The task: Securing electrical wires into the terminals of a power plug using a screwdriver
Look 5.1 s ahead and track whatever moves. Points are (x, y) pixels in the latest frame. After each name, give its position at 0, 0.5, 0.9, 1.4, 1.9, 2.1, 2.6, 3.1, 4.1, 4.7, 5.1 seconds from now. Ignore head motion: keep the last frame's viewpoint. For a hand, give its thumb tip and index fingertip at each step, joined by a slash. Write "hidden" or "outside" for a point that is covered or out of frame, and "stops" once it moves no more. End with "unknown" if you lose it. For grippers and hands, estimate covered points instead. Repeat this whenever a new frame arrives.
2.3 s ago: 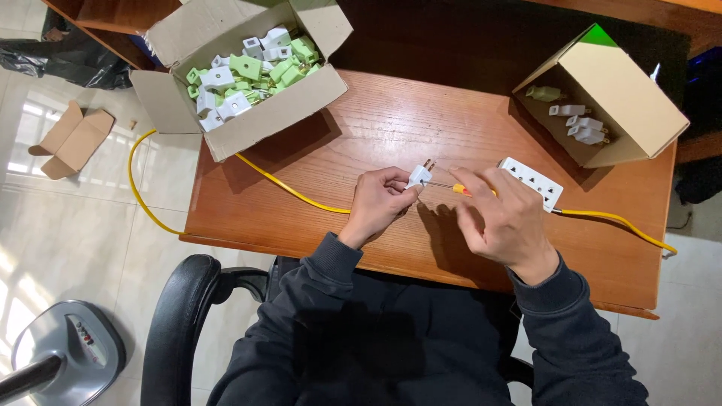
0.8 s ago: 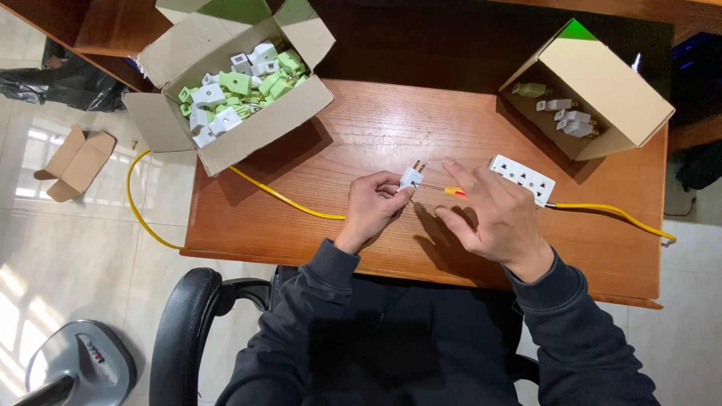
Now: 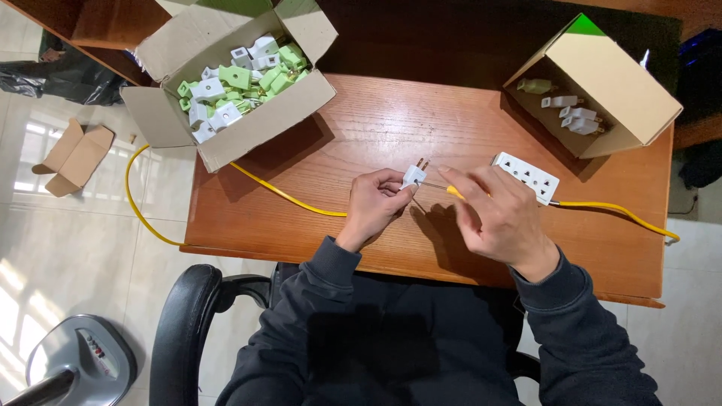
yellow and red screwdriver: (451, 189) (450, 189) (463, 181) (435, 174) (432, 179) stops
ribbed white plug casing half: hidden hidden hidden hidden (410, 178) (410, 177) (412, 173) (408, 171) (410, 172) (399, 170) (378, 166)
brass plug pin: (420, 162) (419, 162) (416, 160) (417, 158) hidden hidden hidden (410, 163) (412, 164) (409, 167) (407, 170)
brass plug pin: (425, 165) (425, 165) (423, 162) (423, 160) hidden hidden hidden (417, 166) (420, 166) (416, 176) (418, 178)
left hand: (416, 192)/(414, 182) (415, 192)/(413, 181) (414, 189)/(411, 181) (411, 186)/(409, 175) (408, 178)/(414, 174) (411, 178)/(415, 176) (409, 177)/(417, 169) (403, 174)/(402, 151) (399, 176)/(399, 152) (389, 176)/(391, 154) (370, 162)/(366, 152)
right hand: (447, 199)/(441, 171) (458, 196)/(443, 172) (471, 188)/(468, 163) (437, 190)/(440, 181) (408, 191)/(419, 163) (410, 193)/(420, 163) (413, 192)/(421, 159) (419, 192)/(427, 162) (413, 190)/(422, 164) (416, 164)/(416, 166) (419, 166)/(418, 169)

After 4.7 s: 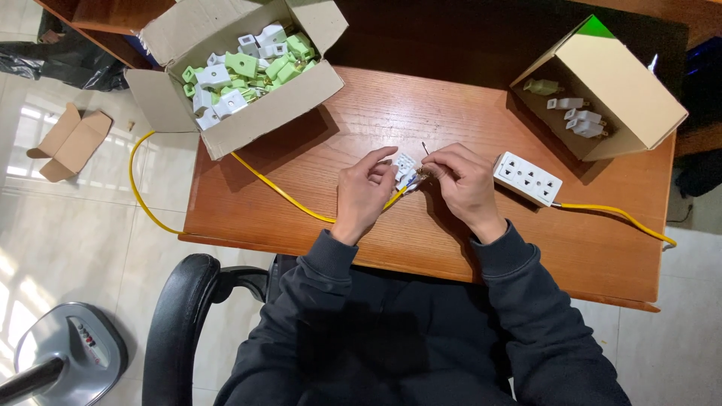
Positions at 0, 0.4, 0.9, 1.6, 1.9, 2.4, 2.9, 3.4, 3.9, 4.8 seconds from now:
yellow and red screwdriver: (428, 152) (428, 152) (428, 152) (468, 176) (456, 194) (449, 195) stops
ribbed white plug casing half: (403, 167) (382, 162) stops
brass plug pin: (413, 164) (412, 166) (409, 169) (399, 167) (402, 170) (401, 171) stops
brass plug pin: (421, 173) (423, 175) (415, 181) (406, 188) stops
left hand: (393, 172)/(396, 150) (374, 158)/(371, 147) (409, 182)/(406, 170) (404, 180)/(397, 167) (408, 186)/(401, 169) (410, 189)/(402, 173) (401, 180)/(399, 170) (402, 182)/(398, 173) (402, 183)/(399, 171) (403, 185)/(401, 178)
right hand: (421, 161)/(421, 163) (424, 163)/(423, 166) (414, 170)/(413, 156) (483, 185)/(477, 174) (466, 206)/(461, 195) (457, 208)/(454, 194) (456, 211)/(453, 197) (456, 213)/(453, 199) (459, 212)/(454, 196) (455, 204)/(448, 188)

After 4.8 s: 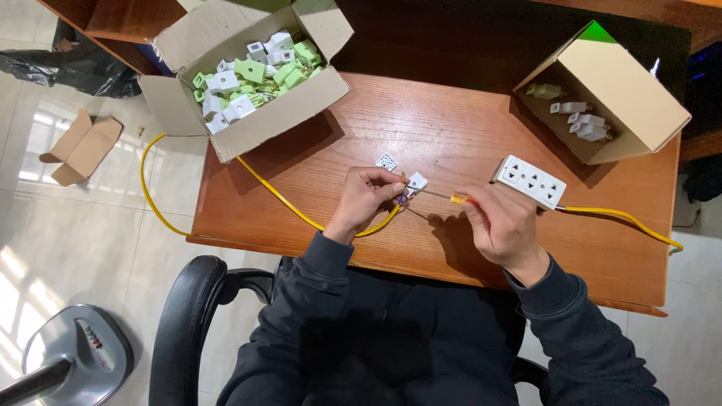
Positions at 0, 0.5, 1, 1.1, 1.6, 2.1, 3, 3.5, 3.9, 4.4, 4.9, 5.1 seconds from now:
yellow and red screwdriver: (455, 197) (455, 198) (456, 199) (455, 199) (457, 195) (458, 191) (466, 190) (447, 194) (461, 186) (436, 161) (475, 181) (473, 192)
brass plug pin: (404, 178) (406, 179) (406, 179) (406, 179) (406, 177) (405, 177) (414, 183) (414, 185) (429, 175) (414, 154) stops
left hand: (408, 187)/(406, 180) (407, 187)/(406, 182) (407, 187)/(406, 183) (407, 188)/(406, 183) (409, 189)/(408, 179) (407, 187)/(406, 178) (413, 195)/(415, 182) (413, 199)/(416, 187) (414, 199)/(421, 177) (412, 198)/(418, 179) (407, 191)/(411, 177) (406, 188)/(409, 176)
right hand: (459, 205)/(453, 190) (453, 204)/(453, 189) (456, 211)/(453, 187) (455, 204)/(451, 188) (467, 193)/(457, 192) (467, 192)/(458, 183) (450, 190)/(450, 192) (427, 180)/(418, 182) (440, 168)/(429, 175) (442, 154)/(430, 151) (448, 174)/(444, 157) (470, 201)/(460, 188)

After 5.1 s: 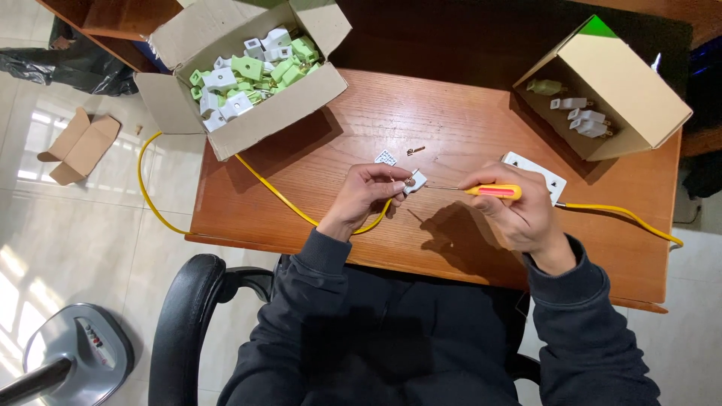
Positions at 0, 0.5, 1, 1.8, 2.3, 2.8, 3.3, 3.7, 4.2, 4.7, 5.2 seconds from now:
yellow and red screwdriver: (472, 191) (447, 194) (447, 196) (448, 193) (448, 194) (459, 200) (446, 188) stops
right hand: (468, 199)/(459, 186) (445, 198)/(447, 187) (446, 200)/(447, 189) (447, 196)/(452, 191) (445, 196)/(443, 200) (447, 196)/(450, 197) (443, 203)/(447, 190) (448, 209)/(445, 184) (455, 197)/(440, 185) (442, 208)/(439, 186) (456, 196)/(441, 183)

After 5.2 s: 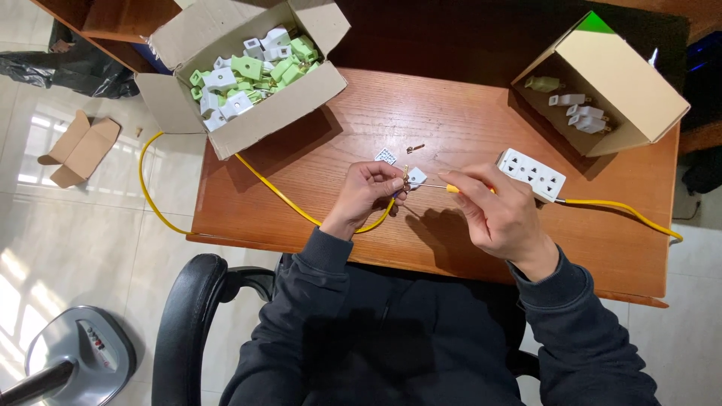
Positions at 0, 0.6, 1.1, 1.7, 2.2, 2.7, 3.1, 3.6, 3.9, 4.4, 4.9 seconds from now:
yellow and red screwdriver: (450, 187) (452, 189) (451, 164) (451, 147) (436, 148) (431, 183) (435, 177) (443, 193) (441, 211) stops
brass plug pin: (406, 175) (405, 174) (410, 182) (424, 158) (425, 149) (431, 150) stops
left hand: (403, 181)/(404, 176) (403, 181)/(404, 177) (407, 183)/(407, 180) (405, 189)/(408, 178) (406, 190)/(410, 167) (408, 193)/(406, 153) (412, 197)/(405, 150) (413, 205)/(411, 154) (411, 209)/(417, 162) (413, 215)/(421, 171) (393, 214)/(397, 189)
right hand: (456, 191)/(442, 178) (451, 192)/(441, 180) (427, 171)/(419, 160) (429, 148)/(428, 147) (435, 151)/(429, 143) (408, 190)/(402, 183) (413, 181)/(417, 184) (423, 197)/(416, 195) (433, 196)/(414, 198) (440, 195)/(430, 199) (426, 207)/(430, 206)

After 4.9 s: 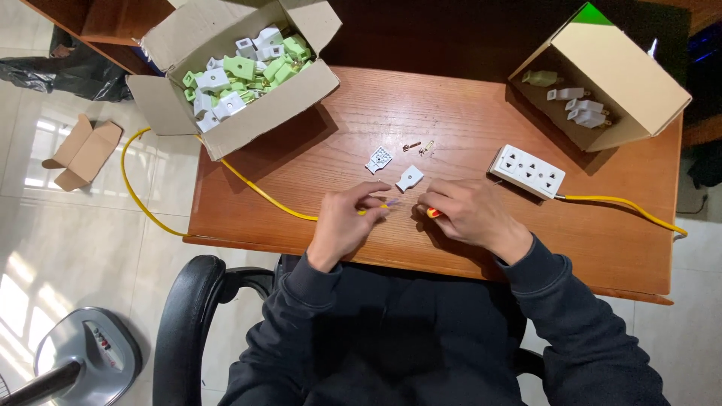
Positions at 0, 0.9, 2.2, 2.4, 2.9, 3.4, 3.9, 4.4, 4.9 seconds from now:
yellow and red screwdriver: (435, 212) (455, 176) (443, 197) (443, 197) (443, 197) (443, 197) (445, 199) (440, 177) (440, 178)
yellow power cable: (265, 196) (218, 189) stops
ribbed white plug casing half: (379, 159) (379, 159) (387, 165) (387, 167) (392, 174) stops
brass plug pin: (411, 145) (411, 145) (411, 145) (408, 147) (408, 154) (404, 176) (398, 177) stops
left hand: (390, 214)/(394, 189) (338, 173)/(328, 162) (392, 172)/(388, 151) (395, 173)/(391, 144) (400, 183)/(395, 148) (402, 182)/(401, 172) (402, 181)/(403, 173) (399, 186)/(400, 175) (400, 187)/(401, 177)
right hand: (422, 207)/(427, 206) (449, 198)/(436, 201) (441, 171)/(434, 168) (418, 153)/(415, 142) (411, 149)/(416, 149) (418, 178)/(411, 169) (449, 196)/(442, 189) (460, 174)/(454, 171) (464, 177)/(458, 173)

